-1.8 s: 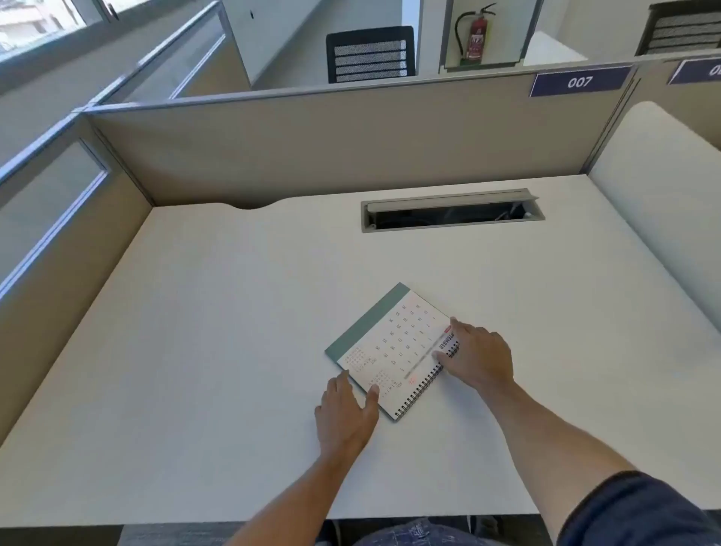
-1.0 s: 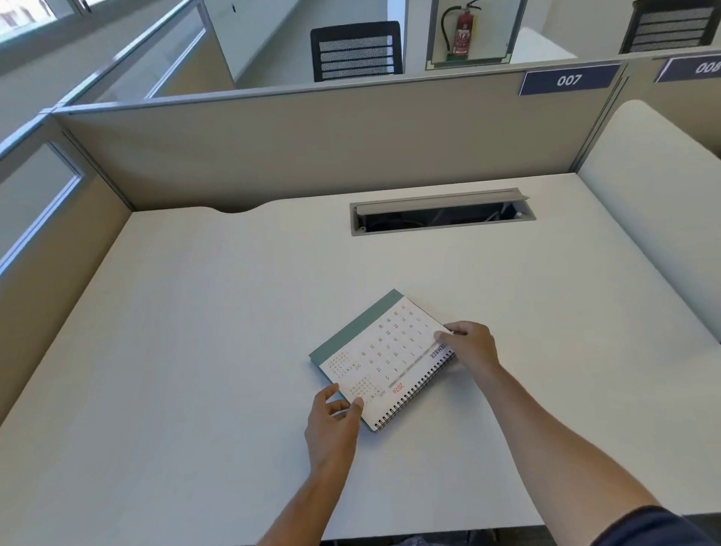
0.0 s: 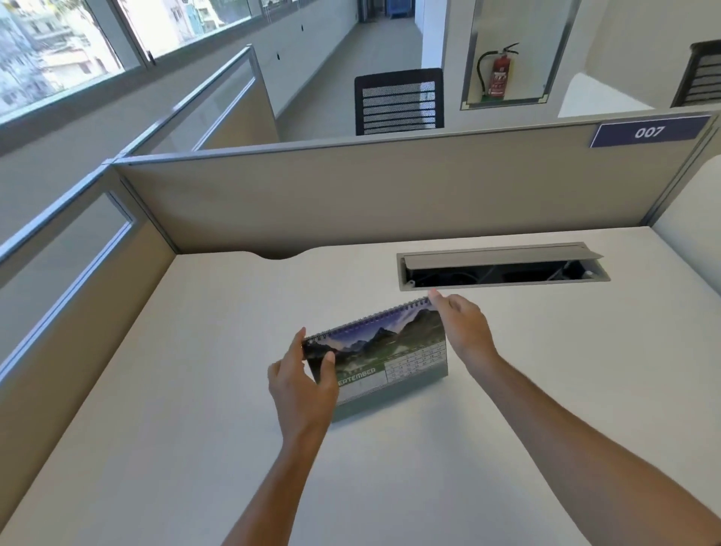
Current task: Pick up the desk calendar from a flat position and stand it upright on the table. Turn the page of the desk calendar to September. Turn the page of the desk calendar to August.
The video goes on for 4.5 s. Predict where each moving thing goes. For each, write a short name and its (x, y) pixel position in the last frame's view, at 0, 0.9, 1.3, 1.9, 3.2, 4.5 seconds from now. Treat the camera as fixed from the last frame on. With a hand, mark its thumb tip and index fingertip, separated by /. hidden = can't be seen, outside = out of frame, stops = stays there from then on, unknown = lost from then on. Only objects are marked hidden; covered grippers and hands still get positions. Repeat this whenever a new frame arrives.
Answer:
spiral-bound desk calendar: (379, 357) (345, 282) stops
left hand: (328, 355)/(301, 330) (287, 269)/(284, 259) (289, 256)/(300, 270) (289, 258)/(300, 270) (288, 296)/(306, 305) (256, 278)/(293, 286)
right hand: (435, 288)/(438, 321) (388, 238)/(399, 251) (391, 234)/(393, 251) (391, 236)/(392, 254) (401, 294)/(401, 283) (407, 235)/(404, 244)

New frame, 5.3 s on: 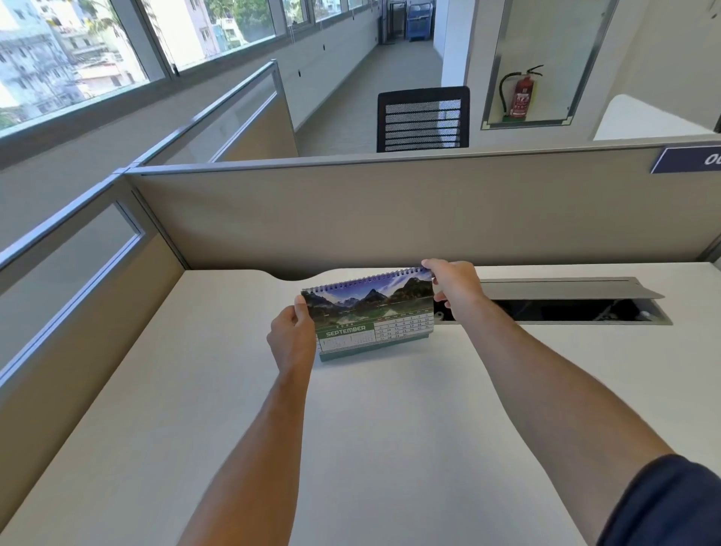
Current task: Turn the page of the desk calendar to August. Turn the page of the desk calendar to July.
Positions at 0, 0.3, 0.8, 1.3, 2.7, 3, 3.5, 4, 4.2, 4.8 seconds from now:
right hand: (424, 262)/(431, 279) (426, 263)/(431, 277) (429, 265)/(434, 275) (418, 266)/(425, 269) (419, 262)/(435, 279) (420, 270)/(436, 277) (422, 270)/(439, 272) (429, 275)/(416, 256) (433, 274)/(425, 265) (427, 262)/(434, 279)

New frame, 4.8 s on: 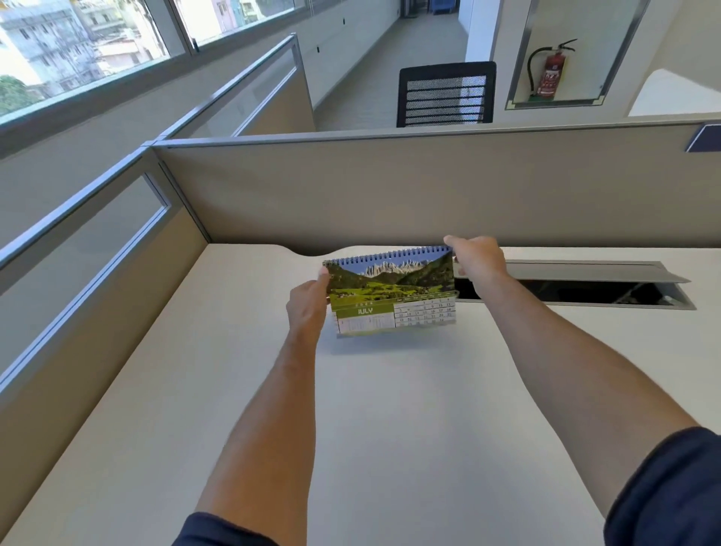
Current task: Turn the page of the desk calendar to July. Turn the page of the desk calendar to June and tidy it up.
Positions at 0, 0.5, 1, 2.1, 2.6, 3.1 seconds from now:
left hand: (319, 268)/(334, 291) (323, 272)/(333, 296) (323, 272)/(331, 299) (323, 258)/(334, 272) (325, 258)/(326, 263) (341, 278)/(329, 246)
right hand: (447, 237)/(453, 255) (448, 248)/(453, 258) (453, 250)/(443, 229) (442, 239)/(445, 264) (440, 240)/(451, 255) (435, 265)/(430, 238)

